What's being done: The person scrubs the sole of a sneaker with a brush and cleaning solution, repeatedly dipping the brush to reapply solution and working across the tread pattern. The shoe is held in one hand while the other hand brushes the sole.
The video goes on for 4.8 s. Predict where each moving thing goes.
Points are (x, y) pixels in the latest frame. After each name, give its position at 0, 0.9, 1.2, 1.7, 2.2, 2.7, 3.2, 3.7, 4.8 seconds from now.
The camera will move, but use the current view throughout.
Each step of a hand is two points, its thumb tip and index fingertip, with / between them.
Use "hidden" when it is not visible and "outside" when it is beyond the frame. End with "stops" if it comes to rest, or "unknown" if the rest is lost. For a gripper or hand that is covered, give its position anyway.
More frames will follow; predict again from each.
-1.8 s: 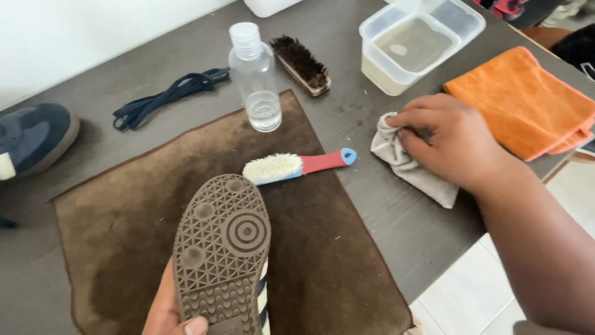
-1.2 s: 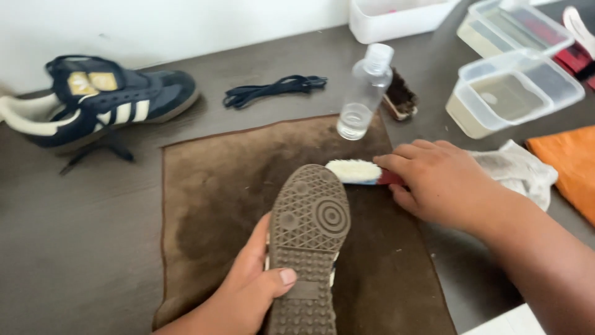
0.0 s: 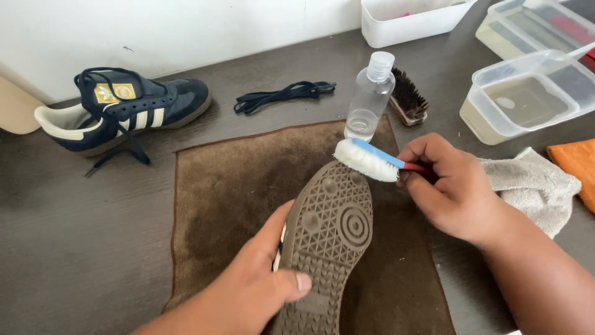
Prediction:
navy sneaker with brown sole: (321, 261) (319, 235) (327, 237) (324, 243) (328, 244) (330, 243) (326, 245) (324, 256) (330, 239)
blue and red scrub brush: (386, 163) (403, 202) (404, 199) (386, 182) (373, 173) (358, 197) (345, 219) (340, 228) (362, 180)
left hand: (302, 278)/(323, 200) (303, 237)/(325, 183) (314, 241)/(319, 169) (309, 239)/(324, 172) (310, 246)/(326, 171) (316, 248)/(327, 173) (322, 246)/(325, 174) (307, 255)/(323, 177) (321, 239)/(326, 174)
right hand: (410, 178)/(405, 167) (409, 183)/(421, 176) (408, 174)/(424, 179) (388, 143)/(410, 167) (378, 140)/(394, 162) (362, 162)/(380, 186) (354, 179)/(378, 204) (350, 193)/(372, 211) (379, 157)/(397, 179)

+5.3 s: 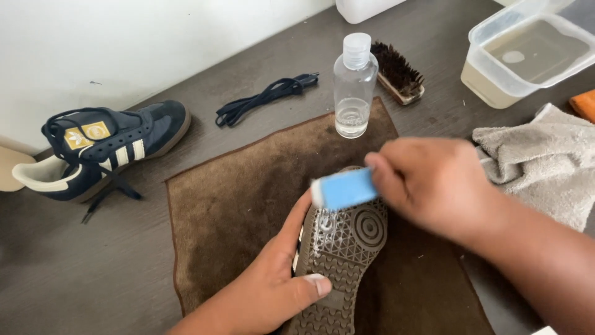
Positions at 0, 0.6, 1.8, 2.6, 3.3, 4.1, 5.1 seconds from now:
blue and red scrub brush: (358, 186) (339, 245) (361, 199) (376, 190) (367, 229) (375, 244) (375, 265)
left hand: (328, 276)/(319, 186) (329, 278)/(319, 183) (324, 272)/(318, 185) (325, 266)/(317, 184) (325, 275)/(318, 186) (340, 280)/(330, 190) (341, 289)/(330, 190)
right hand: (373, 162)/(398, 180) (351, 220)/(376, 226) (372, 176)/(391, 189) (385, 156)/(406, 171) (371, 189)/(384, 200) (374, 190)/(382, 205) (354, 220)/(373, 225)

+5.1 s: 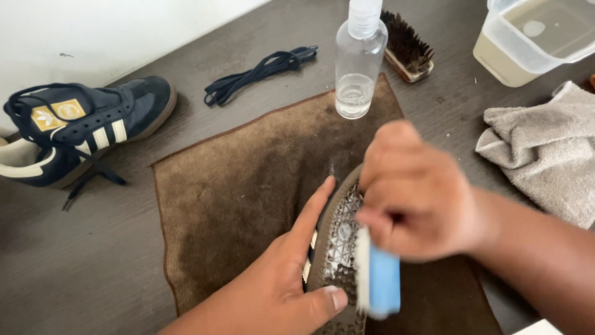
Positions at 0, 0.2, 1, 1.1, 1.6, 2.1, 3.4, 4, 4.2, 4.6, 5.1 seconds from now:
blue and red scrub brush: (381, 261) (387, 206) (384, 210) (377, 237) (366, 285) (371, 268) (376, 236) (387, 174) (376, 219) (374, 213) (376, 224)
left hand: (345, 291)/(331, 177) (349, 285)/(333, 174) (342, 287)/(332, 175) (345, 288)/(332, 177) (347, 279)/(331, 176) (347, 283)/(334, 178) (336, 279)/(329, 179) (336, 275)/(325, 175) (335, 282)/(326, 177) stops
right hand: (358, 212)/(379, 216) (377, 153)/(392, 165) (370, 161)/(390, 167) (364, 180)/(378, 191) (341, 239)/(362, 231) (353, 218)/(369, 216) (354, 187)/(372, 192) (381, 123)/(397, 133) (356, 167)/(375, 177) (359, 154)/(376, 171) (352, 171)/(377, 183)

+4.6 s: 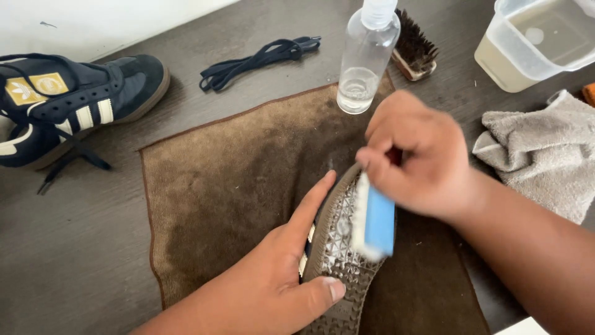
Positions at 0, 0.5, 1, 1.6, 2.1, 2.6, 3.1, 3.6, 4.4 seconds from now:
blue and red scrub brush: (376, 209) (378, 221) (383, 202) (364, 214) (359, 239) (359, 240) (368, 237) (378, 202) (372, 198)
left hand: (346, 277)/(332, 171) (345, 278)/(333, 171) (352, 281)/(335, 170) (340, 282)/(336, 170) (350, 282)/(332, 173) (349, 288)/(332, 173) (347, 287)/(336, 172) (349, 289)/(338, 171) (346, 292)/(335, 172)
right hand: (365, 149)/(379, 167) (357, 166)/(380, 180) (369, 146)/(391, 161) (345, 150)/(369, 166) (345, 171)/(366, 194) (345, 176)/(375, 192) (355, 177)/(376, 190) (386, 139)/(396, 161) (384, 136)/(397, 163)

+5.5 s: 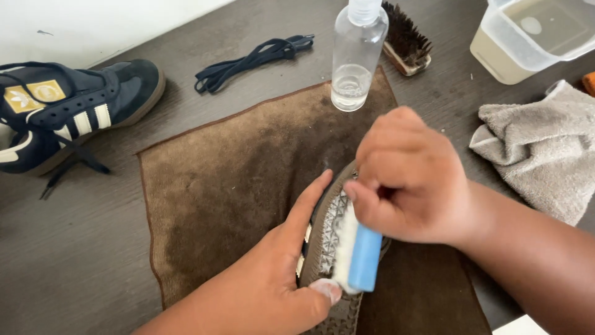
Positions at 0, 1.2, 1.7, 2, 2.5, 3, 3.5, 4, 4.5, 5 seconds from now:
navy sneaker with brown sole: (331, 261) (338, 258) (340, 259) (339, 258) (334, 268) (331, 274) (332, 270) stops
blue and red scrub brush: (361, 244) (374, 255) (384, 227) (385, 246) (385, 248) (380, 289) (379, 298) (382, 296) (379, 291) (376, 291)
right hand: (347, 181)/(379, 196) (359, 197)/(382, 210) (378, 171)/(399, 186) (375, 196)/(389, 207) (357, 195)/(379, 192) (358, 229)/(378, 237) (346, 253)/(369, 238) (352, 256)/(373, 236) (346, 245)/(373, 230) (343, 236)/(371, 230)

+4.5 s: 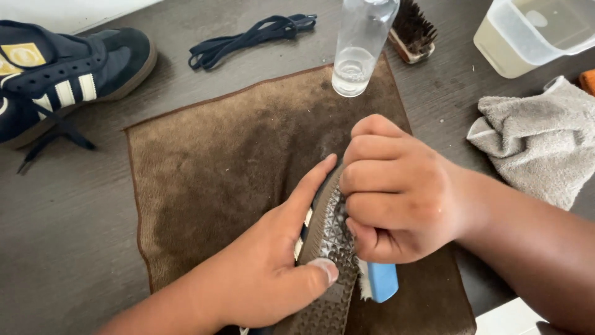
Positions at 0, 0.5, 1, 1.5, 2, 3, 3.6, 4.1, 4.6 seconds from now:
navy sneaker with brown sole: (330, 253) (328, 253) (328, 252) (333, 252) (331, 247) (333, 244) stops
blue and red scrub brush: (379, 274) (376, 274) (372, 259) (370, 209) (369, 215) (367, 201) (366, 178) (372, 184) (376, 149)
left hand: (326, 268)/(331, 155) (326, 267)/(329, 157) (327, 268)/(331, 158) (323, 260)/(328, 156) (318, 257)/(326, 157) (317, 256)/(327, 156) (330, 250)/(326, 156) (321, 252)/(325, 154) (332, 245)/(327, 152)
right hand: (348, 227)/(374, 214) (346, 218)/(372, 214) (351, 195)/(364, 198) (364, 139)/(387, 156) (364, 145)/(380, 166) (364, 139)/(376, 155) (367, 119)/(384, 134) (363, 124)/(377, 141) (381, 98)/(400, 110)

